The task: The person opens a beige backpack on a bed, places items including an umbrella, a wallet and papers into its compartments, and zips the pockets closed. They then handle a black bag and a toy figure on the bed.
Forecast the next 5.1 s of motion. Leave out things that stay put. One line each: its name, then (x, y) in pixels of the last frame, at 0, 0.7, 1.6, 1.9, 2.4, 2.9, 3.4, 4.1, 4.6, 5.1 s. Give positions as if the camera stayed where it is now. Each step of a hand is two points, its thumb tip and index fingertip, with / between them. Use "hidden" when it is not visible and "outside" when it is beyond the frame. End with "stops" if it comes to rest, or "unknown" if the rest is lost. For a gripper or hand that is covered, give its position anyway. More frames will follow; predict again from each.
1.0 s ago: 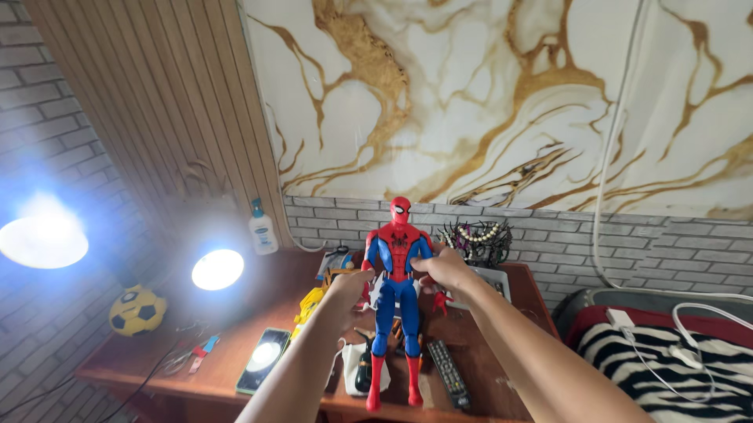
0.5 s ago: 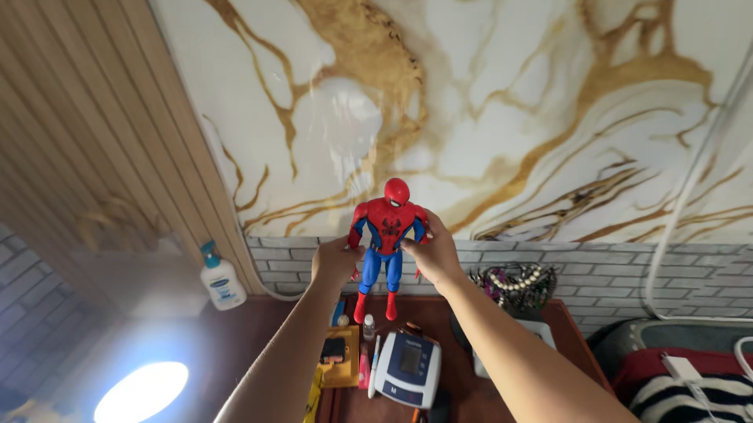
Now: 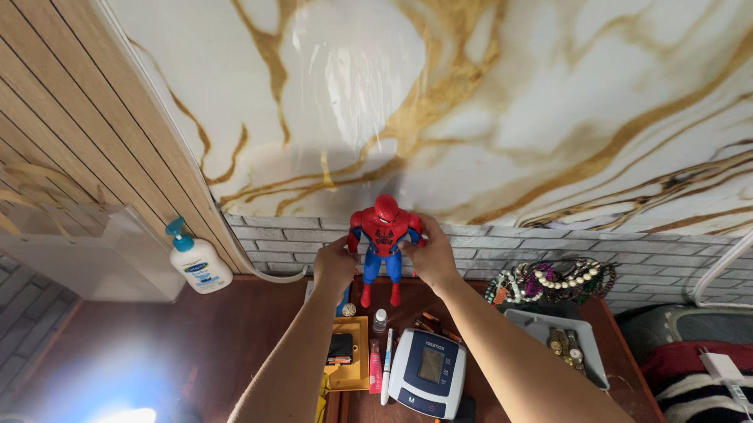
left hand: (357, 256)/(357, 239) (367, 276)/(358, 261) (364, 270)/(348, 251) (361, 268)/(340, 244) (360, 266)/(337, 241) (398, 258)/(378, 215) (655, 384)/(672, 313) unknown
right hand: (401, 243)/(409, 215) (400, 272)/(413, 240) (385, 269)/(414, 228) (387, 258)/(410, 235) (389, 265)/(425, 233) (451, 265)/(496, 229) outside unknown

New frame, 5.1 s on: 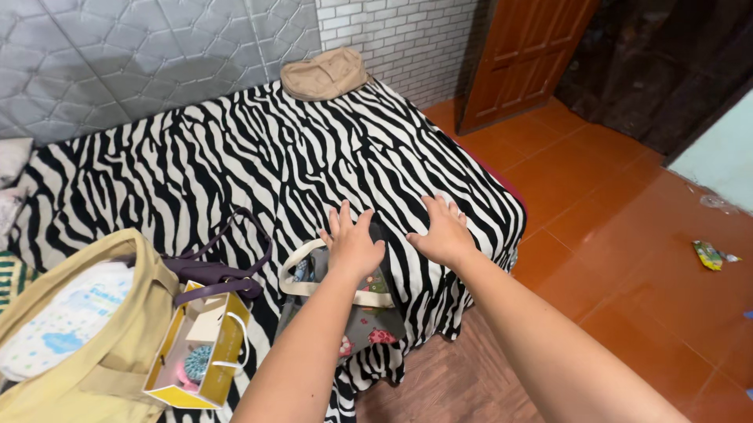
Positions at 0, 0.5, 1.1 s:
gray patterned tote bag: (351, 305) (351, 305) (329, 311)
left hand: (381, 247)/(370, 213) (382, 276)/(373, 255) (353, 312)/(339, 287)
right hand: (410, 237)/(427, 196) (403, 244)/(399, 205) (414, 251)/(408, 222)

